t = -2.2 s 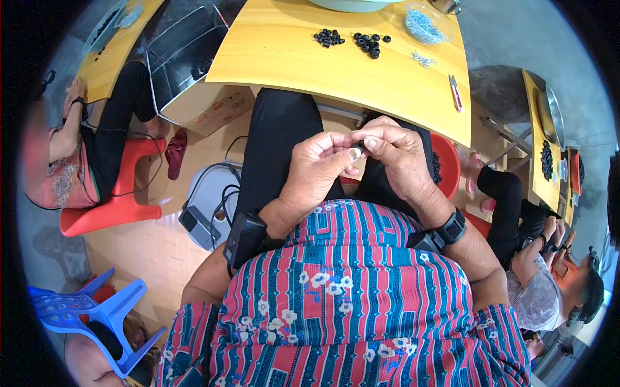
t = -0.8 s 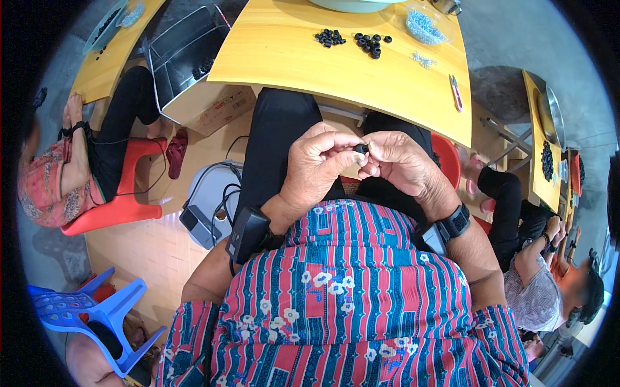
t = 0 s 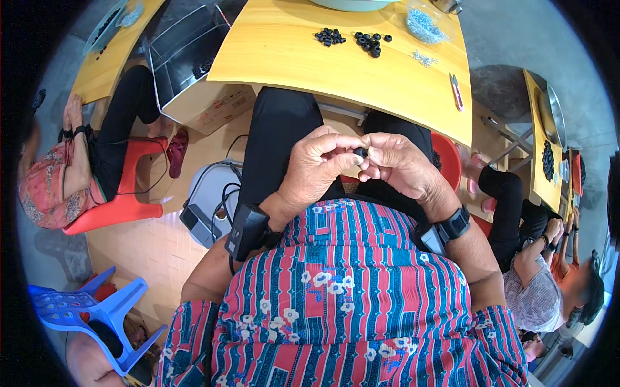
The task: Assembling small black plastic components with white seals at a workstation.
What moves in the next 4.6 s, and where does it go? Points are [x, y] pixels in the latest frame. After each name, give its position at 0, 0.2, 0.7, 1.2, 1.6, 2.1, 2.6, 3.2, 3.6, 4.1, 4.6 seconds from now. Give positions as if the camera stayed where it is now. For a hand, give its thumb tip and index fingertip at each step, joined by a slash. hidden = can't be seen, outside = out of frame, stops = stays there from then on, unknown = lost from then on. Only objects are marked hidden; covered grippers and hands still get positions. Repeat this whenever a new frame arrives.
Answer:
left hand: [355, 161]/[358, 147] [356, 160]/[359, 133] [365, 166]/[367, 136] [366, 158]/[367, 134] [366, 156]/[370, 133] [365, 158]/[369, 135] [368, 161]/[370, 134] [332, 146]/[338, 128] [337, 152]/[343, 135] [340, 155]/[347, 137] [340, 155]/[347, 140]
right hand: [371, 147]/[361, 160] [364, 155]/[357, 157] [363, 161]/[359, 146] [363, 158]/[360, 141] [363, 160]/[358, 140] [363, 156]/[360, 141] [364, 158]/[362, 146] [485, 154]/[484, 149] [476, 132]/[477, 127] [374, 64]/[387, 57] [378, 73]/[385, 66]

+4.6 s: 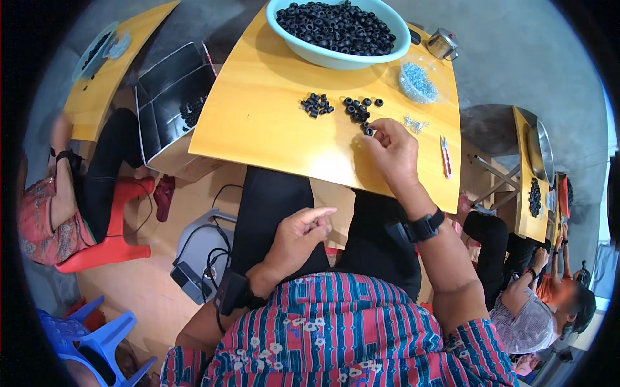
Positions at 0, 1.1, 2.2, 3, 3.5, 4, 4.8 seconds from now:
round black plastic cap: [369, 132] [329, 217] [331, 216] [330, 217] [331, 217] [332, 219] [324, 214]
small silver spring: hidden hidden hidden hidden [377, 175] [340, 199] [333, 203]
left hand: [326, 228]/[333, 212] [321, 218]/[328, 214] [322, 217]/[327, 214] [323, 215]/[329, 212] [325, 216]/[331, 212] [329, 217]/[335, 211] [322, 211]/[328, 206]
right hand: [366, 138]/[374, 130] [379, 167]/[378, 165] [406, 141]/[405, 140] [406, 149]/[404, 144] [381, 173]/[371, 162] [347, 198]/[339, 194] [339, 203]/[334, 200]

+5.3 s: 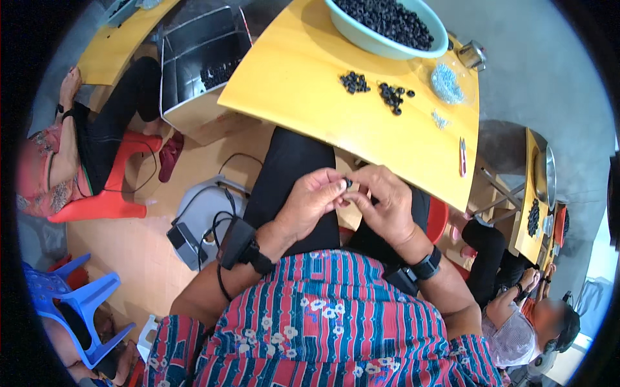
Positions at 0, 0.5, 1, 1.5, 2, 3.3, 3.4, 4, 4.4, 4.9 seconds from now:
round black plastic cap: [347, 183] [341, 179] [344, 184] [345, 184] [348, 181] [357, 192] stops
small black plastic insert: hidden hidden [364, 92] [368, 118] [369, 129] [364, 185] stops
left hand: [341, 181]/[348, 182] [336, 184]/[342, 178] [340, 185]/[345, 182] [341, 190]/[344, 184] [345, 181]/[348, 180] [353, 199]/[356, 192] [353, 199]/[356, 192] [354, 198]/[356, 192] [354, 196]/[355, 191] [352, 193]/[354, 190]
right hand: [352, 196]/[352, 177] [370, 143]/[365, 132] [377, 93]/[370, 87] [372, 121]/[372, 110] [376, 135]/[374, 126] [371, 183]/[362, 178] [371, 183]/[362, 178] [365, 184]/[361, 180] stops

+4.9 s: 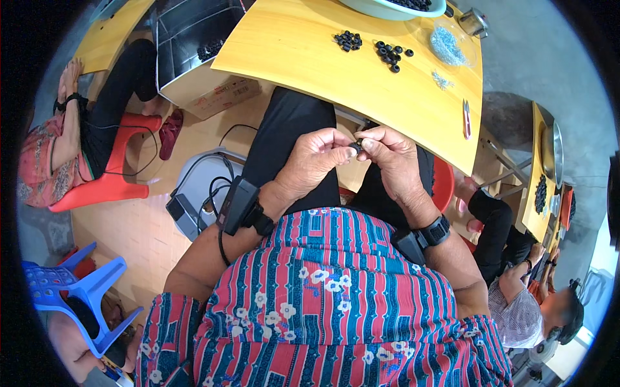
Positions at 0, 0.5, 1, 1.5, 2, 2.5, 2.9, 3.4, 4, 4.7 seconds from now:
left hand: [351, 151]/[354, 149] [353, 152]/[355, 150] [350, 151]/[354, 149] [350, 154]/[355, 148] [350, 159]/[353, 149] [349, 159]/[353, 149] [352, 162]/[356, 135] [356, 168]/[360, 138] [357, 164]/[360, 140] [353, 161]/[358, 140]
right hand: [364, 143]/[358, 138] [367, 143]/[359, 139] [363, 145]/[357, 140] [365, 146]/[359, 142] [365, 147]/[354, 156] [363, 147]/[354, 159] [358, 153]/[351, 150] [355, 164]/[357, 149] [359, 159]/[356, 148] [353, 156]/[350, 146]

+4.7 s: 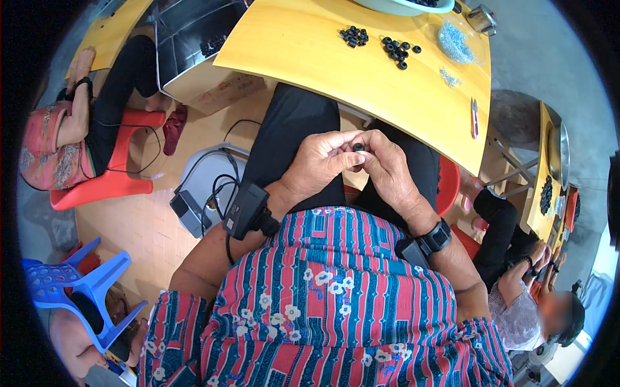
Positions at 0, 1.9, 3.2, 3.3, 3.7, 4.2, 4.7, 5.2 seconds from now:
round black plastic cap: [402, 66] [411, 85] [361, 147] [356, 152] [359, 155] [359, 158] [359, 155] [364, 147]
small silver spring: hidden hidden hidden hidden hidden [451, 103] [424, 116] [384, 137]
left hand: [361, 160]/[366, 138] [360, 167]/[368, 150] [343, 149]/[355, 147] [341, 152]/[353, 149] [345, 159]/[352, 157] [345, 164]/[351, 158] [349, 161]/[358, 153] [355, 152]/[363, 145]
right hand: [361, 154]/[358, 145] [406, 92]/[408, 87] [360, 154]/[355, 141] [382, 137]/[380, 128] [462, 101]/[461, 100] [457, 108]/[456, 107] [451, 110]/[451, 106] [397, 137]/[396, 129]

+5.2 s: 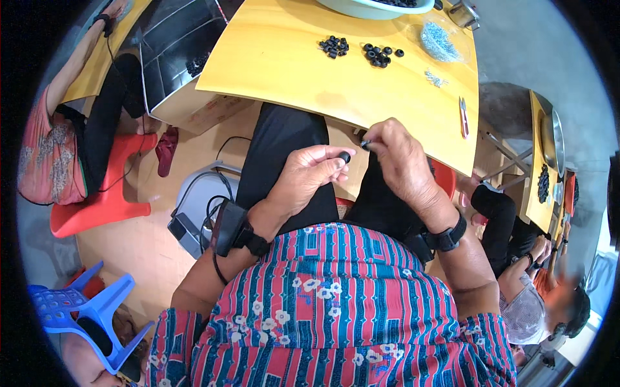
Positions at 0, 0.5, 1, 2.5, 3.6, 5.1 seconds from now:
small silver spring: [365, 144] [350, 149] hidden [345, 154] [348, 157] hidden
small black plastic insert: hidden hidden hidden hidden [358, 91] [358, 150]
left hand: [338, 162]/[347, 154] [339, 158]/[346, 150] [340, 148]/[350, 146] [337, 158]/[342, 153] [339, 165]/[345, 156] [346, 161]/[350, 154]
right hand: [378, 143]/[376, 136] [366, 152]/[362, 144] [364, 153]/[358, 140] [356, 144]/[345, 129] [362, 94]/[363, 91] [363, 148]/[353, 142]

